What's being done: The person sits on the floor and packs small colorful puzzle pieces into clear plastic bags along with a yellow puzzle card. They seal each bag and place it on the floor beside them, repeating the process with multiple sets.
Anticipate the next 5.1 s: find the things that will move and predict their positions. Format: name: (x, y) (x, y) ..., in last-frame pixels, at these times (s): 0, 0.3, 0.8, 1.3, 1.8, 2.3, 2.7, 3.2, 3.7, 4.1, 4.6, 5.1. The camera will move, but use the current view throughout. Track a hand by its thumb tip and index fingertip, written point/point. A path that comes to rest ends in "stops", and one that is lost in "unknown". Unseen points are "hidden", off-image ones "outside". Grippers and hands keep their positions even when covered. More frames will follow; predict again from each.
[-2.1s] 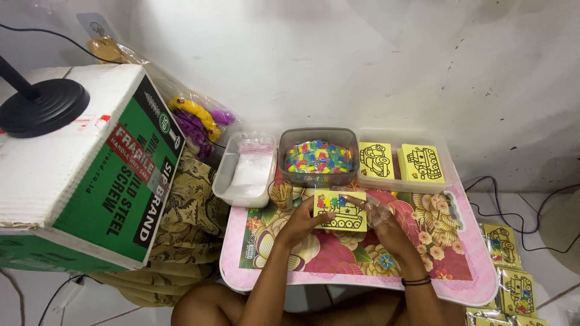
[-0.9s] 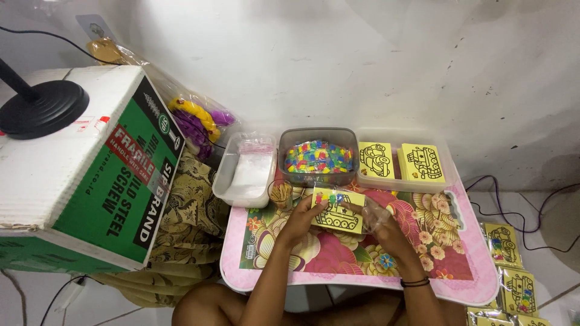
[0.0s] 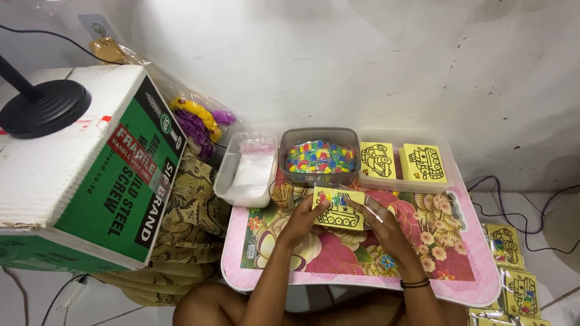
clear bag with yellow card and colorful pieces: (342, 209) (341, 210) (340, 201) (355, 221) (348, 225) (347, 224) (352, 226) (353, 225) (352, 223) (355, 223) (358, 220) (402, 217)
left hand: (325, 203)/(330, 197) (325, 205)/(330, 200) (322, 200)/(327, 193) (328, 200)/(332, 189) (328, 203)/(322, 188) (330, 204)/(330, 194) (329, 202)/(331, 199) (330, 207)/(328, 198) (331, 210)/(327, 202) (333, 212)/(329, 202) (331, 208)/(330, 203) (334, 207)/(335, 205)
right hand: (369, 212)/(358, 199) (368, 212)/(349, 205) (367, 208)/(393, 184) (379, 207)/(399, 171) (362, 211)/(371, 182) (357, 212)/(360, 199) (363, 209)/(362, 202) (364, 209)/(364, 202) (363, 213)/(363, 206) (365, 210)/(361, 203) (367, 210)/(361, 204) (402, 214)/(396, 205)

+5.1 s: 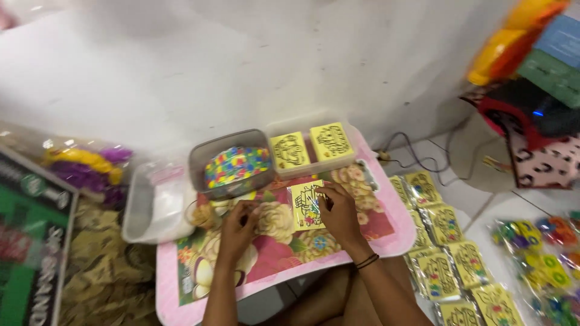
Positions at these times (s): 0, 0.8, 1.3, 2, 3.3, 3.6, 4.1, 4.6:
clear bag with yellow card and colorful pieces: (307, 205) (462, 167) (430, 178) (427, 171) (408, 189) stops
left hand: (259, 211)/(260, 208) (255, 215)/(257, 210) (254, 216)/(254, 213) (256, 215)/(256, 210) (251, 215)/(252, 210) (257, 215)/(252, 200) (175, 205)/(177, 198) (172, 190)/(167, 186)
right hand: (322, 197)/(315, 190) (464, 172)/(462, 163) (434, 183)/(429, 177) (411, 191)/(407, 182) (264, 237)/(266, 210) (269, 239)/(268, 208) (272, 232)/(273, 202) (271, 234)/(272, 204)

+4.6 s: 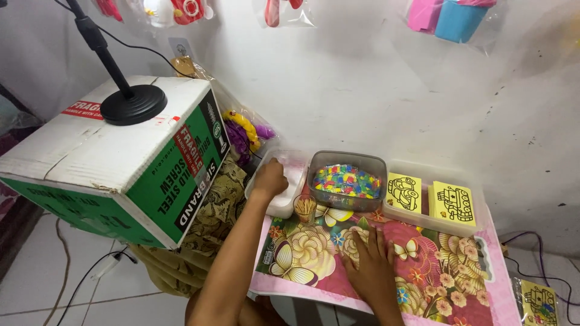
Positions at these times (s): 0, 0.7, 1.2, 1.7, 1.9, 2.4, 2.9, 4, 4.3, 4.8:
clear plastic bag: (287, 184) (340, 199) (350, 260) (362, 248) (363, 249) (361, 239) (366, 242) (370, 241) (371, 242) (362, 243)
left hand: (280, 178)/(278, 173) (334, 190)/(333, 177) (354, 261)/(360, 245) (351, 239)/(352, 227) (346, 241)/(352, 225) (345, 228)/(347, 206) (347, 241)/(343, 213) (350, 233)/(350, 231) (349, 233)/(349, 231) (348, 234)/(347, 235)
right hand: (343, 257)/(356, 231) (356, 251)/(356, 244) (402, 249)/(367, 232) (383, 249)/(400, 229) (383, 248)/(402, 230) (387, 244)/(403, 231) (386, 244)/(400, 238) (398, 244)/(387, 243) (406, 247)/(398, 239) (447, 198)/(450, 190)

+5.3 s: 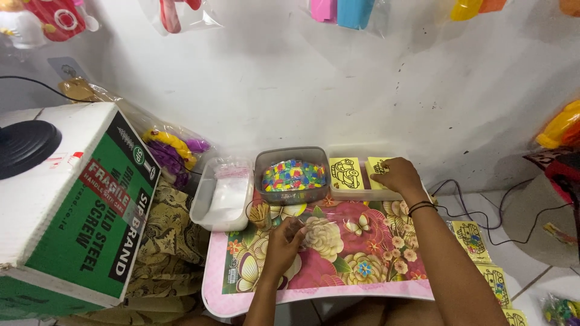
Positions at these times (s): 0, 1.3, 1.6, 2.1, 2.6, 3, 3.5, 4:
yellow card with tank drawing: (382, 170) (374, 229) (372, 228) (361, 236) (346, 235) (346, 233) (342, 233) (334, 230)
right hand: (374, 178)/(383, 168) (384, 237)/(388, 212) (383, 233)/(384, 212) (368, 232)/(366, 211) (354, 231)/(354, 217) (355, 225)/(352, 215) (358, 225)/(352, 216) (355, 229)/(354, 218)

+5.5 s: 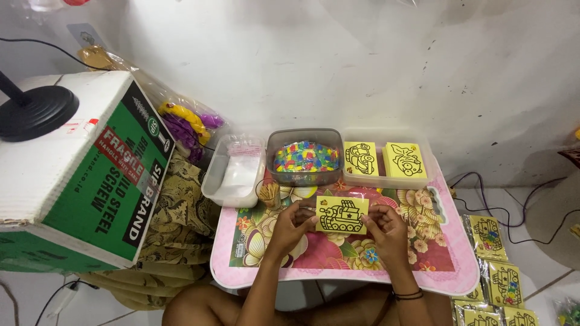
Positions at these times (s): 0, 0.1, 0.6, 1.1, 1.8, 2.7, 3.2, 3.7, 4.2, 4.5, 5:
yellow card with tank drawing: (342, 215) (342, 215) (335, 215) (329, 215) (324, 217) (327, 221) (330, 223) (327, 221) (325, 216) stops
right hand: (362, 217)/(369, 209) (362, 217)/(367, 210) (361, 217)/(362, 210) (359, 224)/(356, 212) (356, 228)/(351, 215) (364, 224)/(358, 207) (356, 228)/(356, 216) (362, 218)/(356, 213) (369, 213)/(364, 210) (371, 210)/(371, 213) (369, 217)/(354, 216)

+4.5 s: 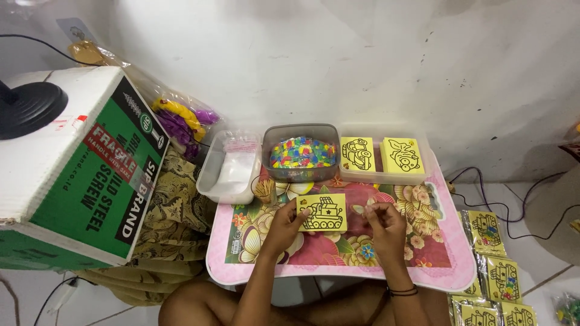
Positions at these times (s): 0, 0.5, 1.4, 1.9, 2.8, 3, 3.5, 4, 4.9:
clear plastic bag: (333, 213) (333, 214) (332, 211) (331, 212) (321, 209) (321, 208) (321, 208) (328, 206) (329, 213)
small packet of colorful pieces: hidden hidden hidden hidden hidden hidden (291, 149) (374, 178) (345, 204)
right hand: (369, 207)/(368, 209) (366, 213)/(351, 212) (372, 208)/(356, 214) (371, 209)/(361, 207) (311, 144)/(303, 143) (307, 149)/(296, 143) (301, 149)/(297, 147) (388, 183)/(386, 175) (355, 208)/(360, 196)

